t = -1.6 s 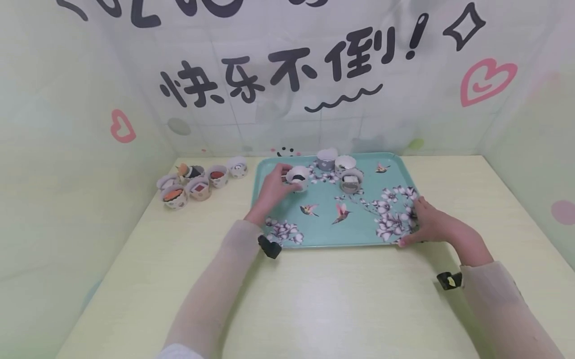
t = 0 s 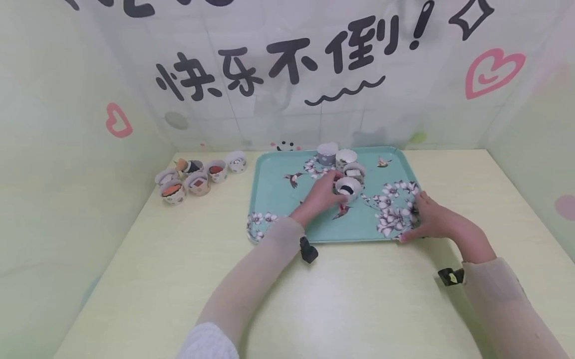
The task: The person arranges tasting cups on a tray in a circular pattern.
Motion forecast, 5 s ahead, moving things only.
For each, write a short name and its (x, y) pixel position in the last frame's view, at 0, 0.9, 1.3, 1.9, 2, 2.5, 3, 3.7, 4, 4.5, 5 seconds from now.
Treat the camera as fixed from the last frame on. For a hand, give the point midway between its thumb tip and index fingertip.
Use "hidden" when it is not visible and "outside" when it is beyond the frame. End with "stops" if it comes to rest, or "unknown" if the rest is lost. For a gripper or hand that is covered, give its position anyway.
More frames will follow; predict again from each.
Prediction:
left hand: (337, 186) (341, 186) (336, 183) (325, 182) (322, 181) (298, 178) (258, 175) (195, 179) (169, 178) (160, 184) (164, 189)

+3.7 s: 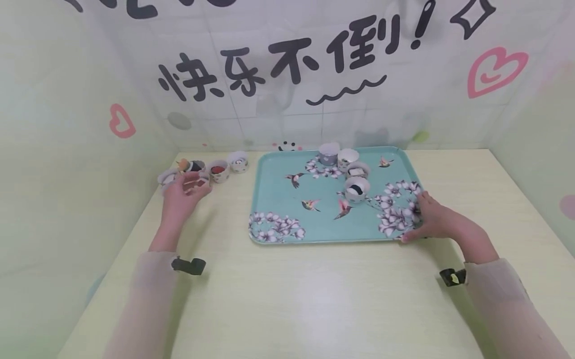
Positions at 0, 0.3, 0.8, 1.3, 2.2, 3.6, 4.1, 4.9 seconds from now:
cup with orange roe sushi: (175, 192) (175, 192) (175, 192) (174, 192) (188, 192) (284, 195) (317, 201) (345, 205)
left hand: (196, 179) (171, 177) (162, 184) (166, 189) (178, 188) (275, 192) (310, 199) (337, 202)

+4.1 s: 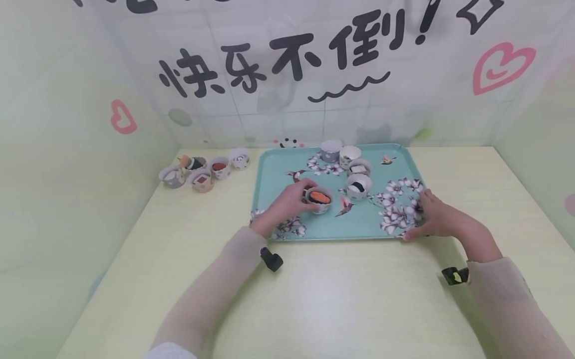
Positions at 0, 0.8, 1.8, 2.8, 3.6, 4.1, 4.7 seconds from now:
cup with orange roe sushi: (318, 199) (346, 203) (356, 205) stops
left hand: (311, 198) (338, 201) (340, 198) (282, 175) (221, 166) (202, 168) (191, 169)

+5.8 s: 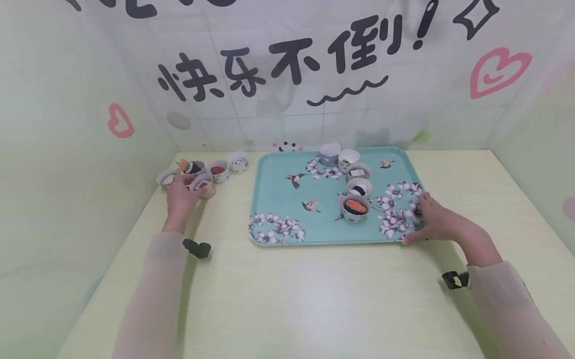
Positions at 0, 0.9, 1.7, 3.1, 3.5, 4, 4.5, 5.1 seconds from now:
cup with red-centered square sushi: (202, 186) (230, 185) (269, 196) (320, 211) (328, 213) stops
left hand: (192, 180) (219, 181) (259, 190) (312, 205) (320, 208) (325, 209) (311, 205) (277, 189)

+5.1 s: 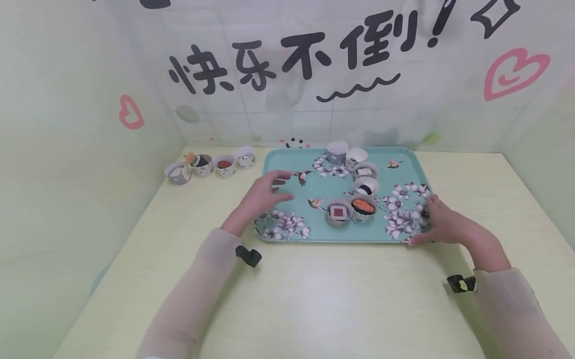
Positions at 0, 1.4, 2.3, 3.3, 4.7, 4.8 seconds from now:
cup with pale white sushi: (178, 174) (176, 172) (176, 175) (191, 177) (294, 192) (299, 194)
left hand: (284, 184) (167, 166) (168, 175) (182, 175) (286, 189) (291, 191)

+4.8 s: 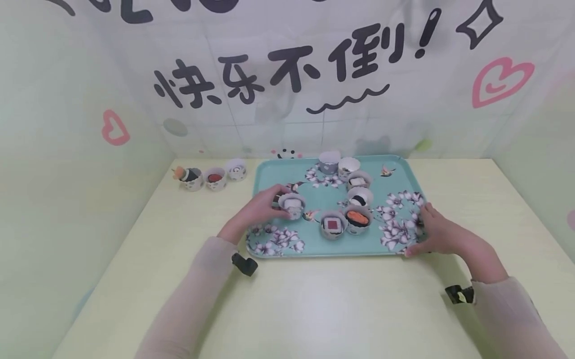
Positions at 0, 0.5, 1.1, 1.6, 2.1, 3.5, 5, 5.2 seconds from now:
cup with pale white sushi: (292, 206) (307, 215) stops
cup with seaweed hand roll: (190, 178) (190, 178) (190, 178) (190, 178) (190, 178) (190, 179) (190, 168) (197, 166)
left hand: (284, 203) (299, 213) (299, 212) (281, 200) (233, 179) (164, 175) (170, 163) (179, 160)

